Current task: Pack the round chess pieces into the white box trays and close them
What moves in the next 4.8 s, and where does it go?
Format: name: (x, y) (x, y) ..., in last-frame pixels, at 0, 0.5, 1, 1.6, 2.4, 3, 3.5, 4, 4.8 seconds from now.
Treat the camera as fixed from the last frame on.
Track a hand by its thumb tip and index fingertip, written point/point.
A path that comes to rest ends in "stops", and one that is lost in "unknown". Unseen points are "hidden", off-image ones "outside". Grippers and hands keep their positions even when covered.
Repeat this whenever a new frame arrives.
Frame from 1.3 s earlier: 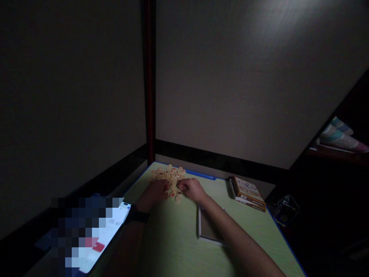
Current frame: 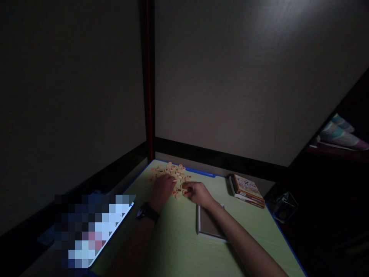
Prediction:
round wooden chess piece: hidden hidden hidden (186, 184) (202, 205) stops
left hand: (174, 182)/(175, 182) (178, 180)/(181, 175) (178, 185)/(182, 182) (173, 178)/(176, 182) (166, 177)/(165, 182) (178, 200)/(177, 192) (178, 193)/(179, 197) unknown
right hand: (186, 195)/(181, 191) (200, 192)/(193, 191) (191, 195)/(184, 192) (190, 194)/(186, 187) (204, 206)/(201, 204) (201, 206)/(199, 200) (205, 203)/(200, 200) (207, 201)/(201, 200) (187, 188)/(180, 189)

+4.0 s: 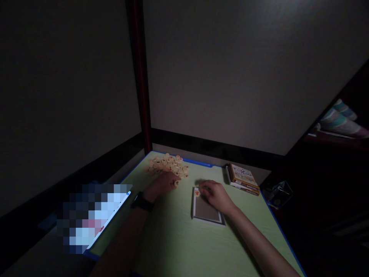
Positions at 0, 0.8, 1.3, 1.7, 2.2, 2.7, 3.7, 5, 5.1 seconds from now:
round wooden chess piece: hidden hidden hidden (180, 174) (202, 195) stops
right hand: (203, 189)/(197, 188) (184, 177)/(177, 179) (185, 178)/(183, 183) (183, 179)/(180, 180) (206, 197)/(202, 199) (203, 194)/(202, 188) (213, 179)/(209, 188) stops

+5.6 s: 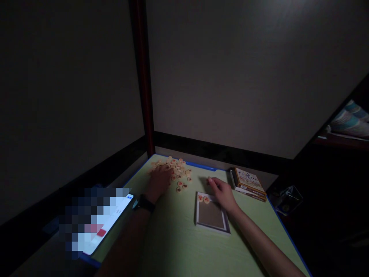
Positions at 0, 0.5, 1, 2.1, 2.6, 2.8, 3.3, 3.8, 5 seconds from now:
white box tray: (211, 213) (211, 213) (211, 213) (211, 213) (211, 213) (213, 212) (211, 208) (207, 210) (195, 201)
left hand: (169, 175)/(172, 173) (170, 176)/(172, 177) (171, 179)/(171, 178) (160, 163)/(163, 165) (195, 195)/(189, 200) (198, 199)/(192, 204) (196, 194)/(193, 197) (208, 207)/(206, 209) (227, 248)/(218, 239)
right hand: (208, 178)/(204, 183) (181, 175)/(176, 176) (187, 176)/(180, 174) (170, 180)/(166, 177) (215, 203)/(212, 204) (215, 201)/(210, 202) (214, 199)/(208, 198) (210, 197)/(205, 198) (176, 179)/(170, 176)

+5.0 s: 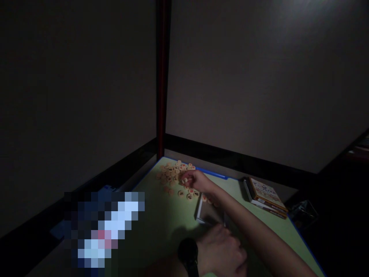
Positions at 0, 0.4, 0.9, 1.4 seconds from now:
round wooden chess piece: (186, 180) (208, 180) (211, 185) (210, 185)
left hand: (245, 271)/(234, 258) (212, 208)/(210, 207) (177, 180)/(177, 178) (174, 176)/(176, 176)
right hand: (186, 186)/(180, 182) (208, 184)/(205, 181) (212, 188)/(211, 186) (183, 181)/(182, 180)

